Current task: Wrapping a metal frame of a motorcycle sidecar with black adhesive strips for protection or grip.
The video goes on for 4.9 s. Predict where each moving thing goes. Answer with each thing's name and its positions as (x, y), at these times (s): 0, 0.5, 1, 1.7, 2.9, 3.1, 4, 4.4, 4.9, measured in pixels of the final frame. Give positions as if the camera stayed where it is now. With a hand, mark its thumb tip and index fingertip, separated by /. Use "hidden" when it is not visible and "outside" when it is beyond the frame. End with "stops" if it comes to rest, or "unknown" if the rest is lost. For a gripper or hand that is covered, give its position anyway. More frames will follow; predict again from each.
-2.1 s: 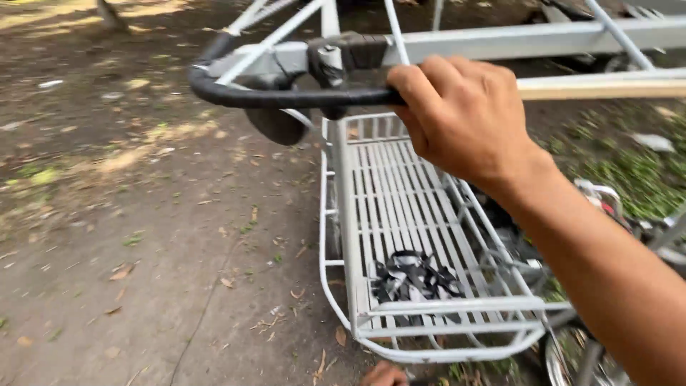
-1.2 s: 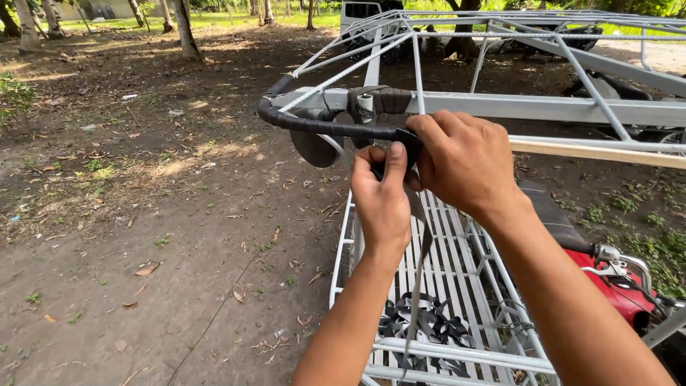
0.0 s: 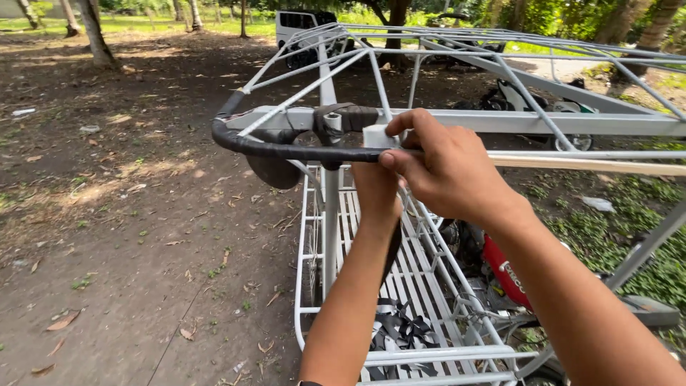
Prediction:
black strip with white backing: (381, 137) (363, 125) (367, 200) (349, 278) (385, 246) (381, 216) (383, 228) (383, 201) (447, 311)
left hand: (380, 141)/(389, 156) (361, 135)/(369, 143) (349, 207)/(344, 199) (301, 244)/(354, 269) (377, 261)/(412, 283) (374, 243)/(404, 268) (385, 127)/(397, 165) (372, 254)/(373, 240) (414, 220)/(456, 246)
right hand: (390, 160)/(390, 131) (385, 158)/(386, 138) (384, 161)/(384, 161) (398, 162)/(378, 153) (399, 164)/(368, 153) (401, 166)/(375, 147) (409, 134)/(400, 144) (510, 213)/(532, 267) outside

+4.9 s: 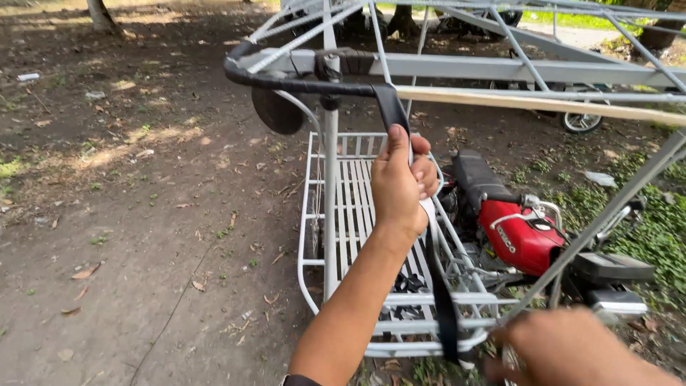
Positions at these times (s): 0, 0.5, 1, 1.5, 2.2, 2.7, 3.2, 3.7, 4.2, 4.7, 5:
black strip with white backing: (420, 209) (395, 139) (410, 142) (421, 141) (434, 151) (405, 137) (409, 158) (460, 36) (456, 61) (422, 168) (418, 122)
left hand: (396, 128)/(427, 148) (395, 149)/(424, 174) (415, 151)/(434, 190) (450, 93)/(446, 119) (387, 105)/(428, 119) (404, 148)/(428, 175) (414, 102)/(433, 138) (402, 103)/(412, 118) (447, 118)/(450, 126) (423, 113)/(435, 122) (417, 134)/(438, 157)
right hand: (486, 372)/(497, 348) (420, 107)/(433, 75) (413, 87)/(425, 98) (386, 80)/(442, 116) (407, 201)/(407, 185) (444, 252)/(421, 201) (398, 73)/(422, 135) (411, 62)/(403, 71) (440, 60)/(428, 72) (408, 288)/(420, 274) (438, 186)/(445, 164)

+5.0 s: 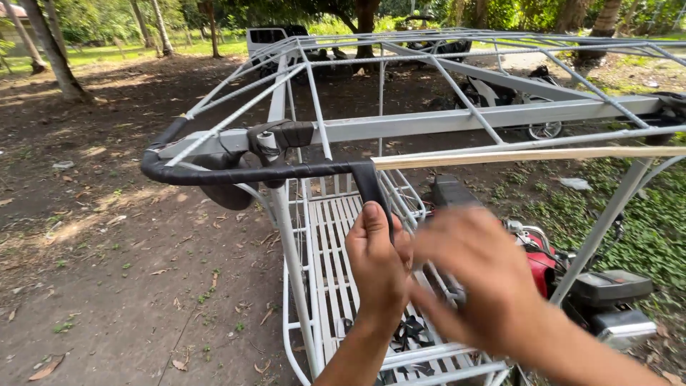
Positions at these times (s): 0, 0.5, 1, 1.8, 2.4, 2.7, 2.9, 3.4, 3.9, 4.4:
black strip with white backing: (371, 193) (385, 190) (397, 187) (429, 282) (386, 188) (393, 140) (390, 135) (417, 221) (401, 227) (421, 238)
left hand: (373, 206)/(399, 229) (390, 176)/(403, 193) (371, 159)/(382, 179) (389, 201)/(424, 210) (393, 200)/(421, 229) (378, 156)/(393, 180) (380, 162)/(391, 175) (359, 201)/(430, 200) (402, 241)/(430, 262) (408, 157)/(415, 183)
right hand: (399, 279)/(402, 252) (360, 155)/(396, 176) (365, 130)/(384, 173) outside/(460, 380) (373, 141)/(425, 175) (374, 146)/(405, 200) (373, 137)/(403, 178) (424, 297)/(409, 273) (452, 252)/(443, 202) (385, 138)/(421, 187)

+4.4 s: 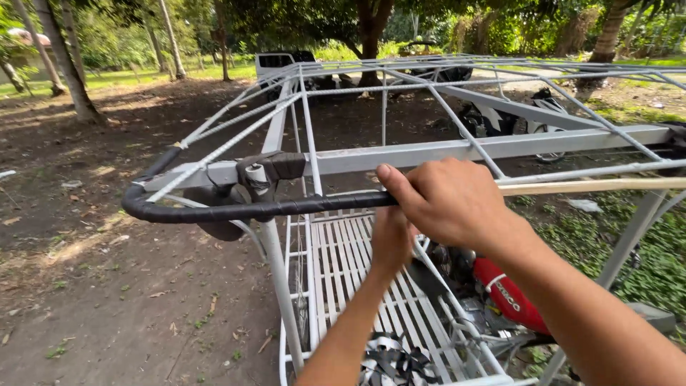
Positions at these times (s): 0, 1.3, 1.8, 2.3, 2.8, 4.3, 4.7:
black strip with white backing: (423, 273) (412, 249) (412, 171) (429, 169) (432, 196) (448, 198) (446, 201)
left hand: (409, 187)/(416, 214) (409, 257)/(425, 289) (429, 184)/(438, 204) (391, 224)/(384, 217) (427, 243)/(414, 223) (156, 237)/(155, 203) (144, 230)/(150, 201)
right hand: (383, 169)/(422, 220) (411, 194)/(419, 195) (403, 164)/(456, 204) (411, 187)/(440, 216) (439, 215)/(406, 185) (443, 205)/(422, 187) (438, 203)/(421, 188)

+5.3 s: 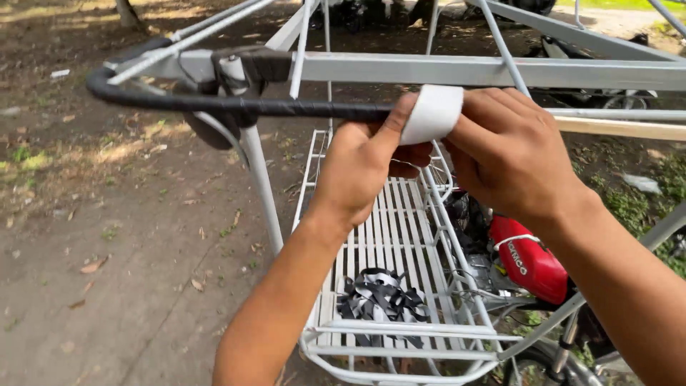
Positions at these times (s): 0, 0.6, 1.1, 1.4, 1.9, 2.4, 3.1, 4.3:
black strip with white backing: (431, 114) (426, 165) (441, 169) (421, 169) (422, 98) (436, 172) (470, 161) (432, 156)
left hand: (402, 108)/(430, 140) (436, 176)/(461, 190) (448, 187)/(489, 204) (426, 186)/(455, 215) (437, 104)/(425, 141) (442, 93)/(386, 112) (470, 157)/(488, 226) (438, 106)/(406, 103)
right hand: (457, 128)/(444, 127) (462, 133)/(472, 108) (440, 129)/(458, 120) (444, 137)/(469, 141) (431, 104)/(461, 120) (452, 109)/(471, 123) (462, 109)/(466, 121) (452, 106)/(467, 120)

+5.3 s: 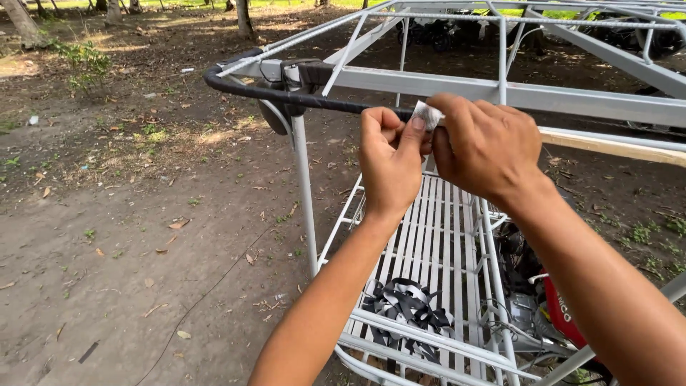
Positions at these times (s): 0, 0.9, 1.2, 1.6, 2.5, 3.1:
black strip with white backing: (426, 116) (429, 149) (422, 128) (425, 127) (428, 139) (427, 145)
left hand: (415, 120)/(401, 126) (432, 128)/(435, 140) (427, 131)/(434, 155) (434, 124)/(444, 148) (431, 137)/(444, 162) (422, 98)/(414, 114)
right hand: (442, 131)/(438, 107) (423, 178)/(415, 183) (451, 123)/(452, 108) (454, 121)/(438, 106) (431, 131)/(449, 125) (455, 117)/(460, 125)

